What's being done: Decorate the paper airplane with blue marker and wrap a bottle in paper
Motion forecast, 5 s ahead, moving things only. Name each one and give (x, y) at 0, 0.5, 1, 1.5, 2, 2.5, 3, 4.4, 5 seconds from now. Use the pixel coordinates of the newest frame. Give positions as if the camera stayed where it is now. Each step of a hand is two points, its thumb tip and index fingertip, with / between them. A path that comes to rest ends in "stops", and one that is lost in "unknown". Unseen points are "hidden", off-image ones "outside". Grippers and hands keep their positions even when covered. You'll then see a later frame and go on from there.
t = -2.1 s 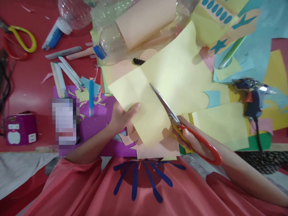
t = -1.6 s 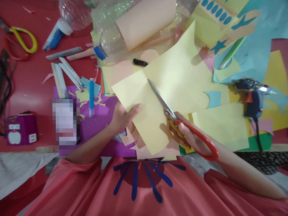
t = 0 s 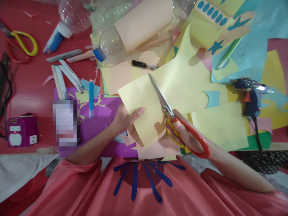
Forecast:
small pale yellow paper rectangle: (144, 108) (143, 108) (121, 86) (128, 89) (142, 95) (150, 93) (151, 96) (150, 106) (150, 106)
large pale yellow paper sheet: (185, 81) (186, 81) (181, 70) stops
left hand: (145, 109)/(143, 103) (145, 107)/(142, 102) (124, 89)/(119, 83) (123, 88)/(122, 86) (135, 87)/(134, 81) (140, 94)/(144, 87) (148, 99)/(142, 86) (147, 97)/(146, 94) (147, 97)/(147, 96)

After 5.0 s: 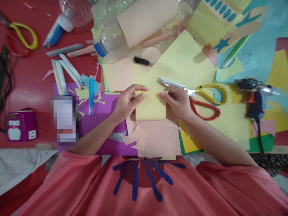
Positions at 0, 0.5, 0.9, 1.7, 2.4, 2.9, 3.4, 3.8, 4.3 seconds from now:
small pale yellow paper rectangle: (151, 104) (151, 104) (151, 104) (149, 116) (146, 91) (151, 86) (154, 83) stops
right hand: (159, 92)/(163, 100) (159, 92)/(163, 101) (159, 93)/(163, 100) (153, 103)/(155, 109) (160, 92)/(165, 100) (166, 87)/(169, 96) (168, 84)/(172, 93) stops

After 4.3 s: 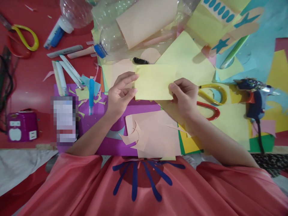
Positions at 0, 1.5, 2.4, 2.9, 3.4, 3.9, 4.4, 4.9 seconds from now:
scissors with red and yellow handles: (200, 97) (200, 97) (200, 97) (200, 97) (200, 97) (200, 97) (200, 97) (191, 95)
small pale yellow paper rectangle: (155, 83) (155, 84) (154, 87) (157, 91) (159, 76) (148, 85) (148, 89) (146, 90)
left hand: (139, 90)/(139, 77) (134, 89)/(127, 64) (131, 85)/(133, 85) (141, 89)/(126, 105) (139, 87)/(134, 97) (138, 91)/(139, 85) (144, 100)/(148, 90) (142, 98)/(146, 88)
right hand: (168, 83)/(172, 91) (169, 82)/(173, 91) (167, 86)/(175, 95) (175, 80)/(177, 94) (180, 78)/(172, 84) (163, 91)/(169, 92) (156, 102)/(154, 86) (181, 98)/(173, 92)

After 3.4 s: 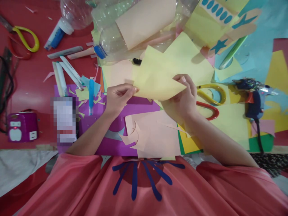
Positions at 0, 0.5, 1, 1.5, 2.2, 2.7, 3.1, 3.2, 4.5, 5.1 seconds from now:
scissors with red and yellow handles: (199, 97) (199, 97) (199, 97) (190, 95) (191, 92) (211, 93) (213, 104) (212, 105) (197, 104) (197, 105)
small pale yellow paper rectangle: (158, 76) (148, 85) (147, 90) (145, 90) (144, 90) (145, 90) (147, 90) (147, 90) (151, 88) (151, 87)
left hand: (139, 87)/(134, 97) (138, 92)/(139, 86) (144, 100)/(147, 91) (142, 99)/(145, 89) (142, 98)/(145, 87) (141, 98)/(144, 87) (141, 101)/(145, 89) (140, 101)/(145, 89) (142, 104)/(150, 92) (141, 104)/(149, 91)
right hand: (179, 78)/(171, 84) (162, 91)/(168, 93) (155, 102)/(154, 86) (181, 99)/(173, 92) (197, 103)/(187, 90) (210, 100)/(204, 90) (204, 117)/(202, 101) (204, 117)/(200, 101) (190, 114)/(184, 101) (190, 114)/(184, 101)

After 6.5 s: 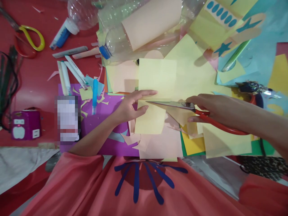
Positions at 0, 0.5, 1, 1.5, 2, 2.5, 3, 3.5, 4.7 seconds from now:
scissors with red and yellow handles: (194, 108) (194, 108) (189, 108) (188, 108) (190, 108) (187, 108) (196, 98) (198, 93) (199, 93)
small pale yellow paper rectangle: (157, 85) (157, 84) (157, 83) (157, 82) (156, 84) (158, 82) (139, 70) (137, 75) (151, 98)
left hand: (146, 106)/(156, 94) (148, 106)/(157, 94) (148, 108)/(157, 93) (148, 107)/(157, 91) (150, 107)/(158, 91) (151, 108)/(159, 93) (140, 91)/(143, 79) (137, 86)/(133, 80) (142, 90)/(139, 87)
right hand: (183, 116)/(180, 105) (183, 118)/(182, 107) (178, 117)/(177, 105) (177, 117)/(178, 107) (178, 117)/(178, 106) (176, 116)/(176, 107) (189, 104)/(189, 97) (203, 94)/(204, 88) (157, 95)/(163, 98)

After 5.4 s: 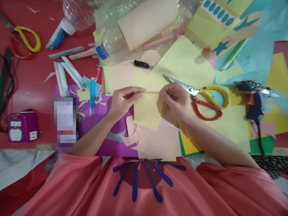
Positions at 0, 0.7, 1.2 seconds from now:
small pale yellow paper rectangle: (152, 93) (150, 96) (150, 99)
left hand: (142, 94)/(145, 92) (142, 98)/(150, 97) (149, 101)/(150, 97)
right hand: (161, 93)/(162, 94) (155, 97)/(151, 97) (153, 100)/(150, 98)

